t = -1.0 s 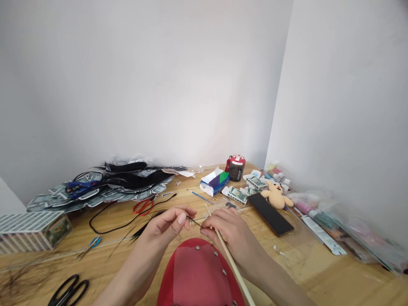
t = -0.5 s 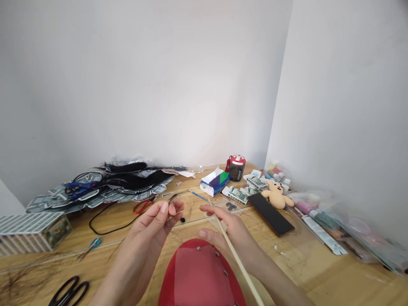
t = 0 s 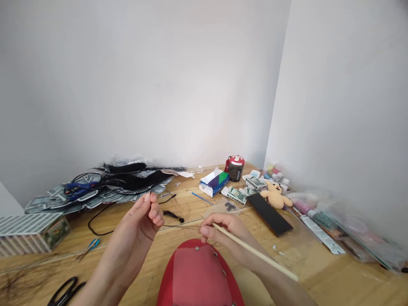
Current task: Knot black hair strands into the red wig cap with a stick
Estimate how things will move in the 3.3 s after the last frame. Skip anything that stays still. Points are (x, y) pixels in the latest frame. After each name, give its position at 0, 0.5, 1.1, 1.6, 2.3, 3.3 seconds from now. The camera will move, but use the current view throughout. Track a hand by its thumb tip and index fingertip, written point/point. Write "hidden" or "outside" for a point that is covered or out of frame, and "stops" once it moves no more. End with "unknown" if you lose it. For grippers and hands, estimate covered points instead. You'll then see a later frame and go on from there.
long wooden hook stick: (254, 252) (269, 246) (219, 258) (228, 256) (236, 261) (255, 285)
thin black hair strand: (182, 226) (181, 224) (197, 228) (199, 223) (196, 221) (202, 237)
left hand: (158, 195)/(154, 201) (140, 187)/(140, 193) (199, 226)/(199, 242) (197, 225)/(194, 236) (194, 212)/(193, 220) (199, 236)/(201, 253)
right hand: (199, 227)/(200, 241) (222, 205)/(222, 217) (200, 229)/(197, 227) (207, 221)/(206, 228) (199, 227)/(199, 232) (206, 234)/(207, 245)

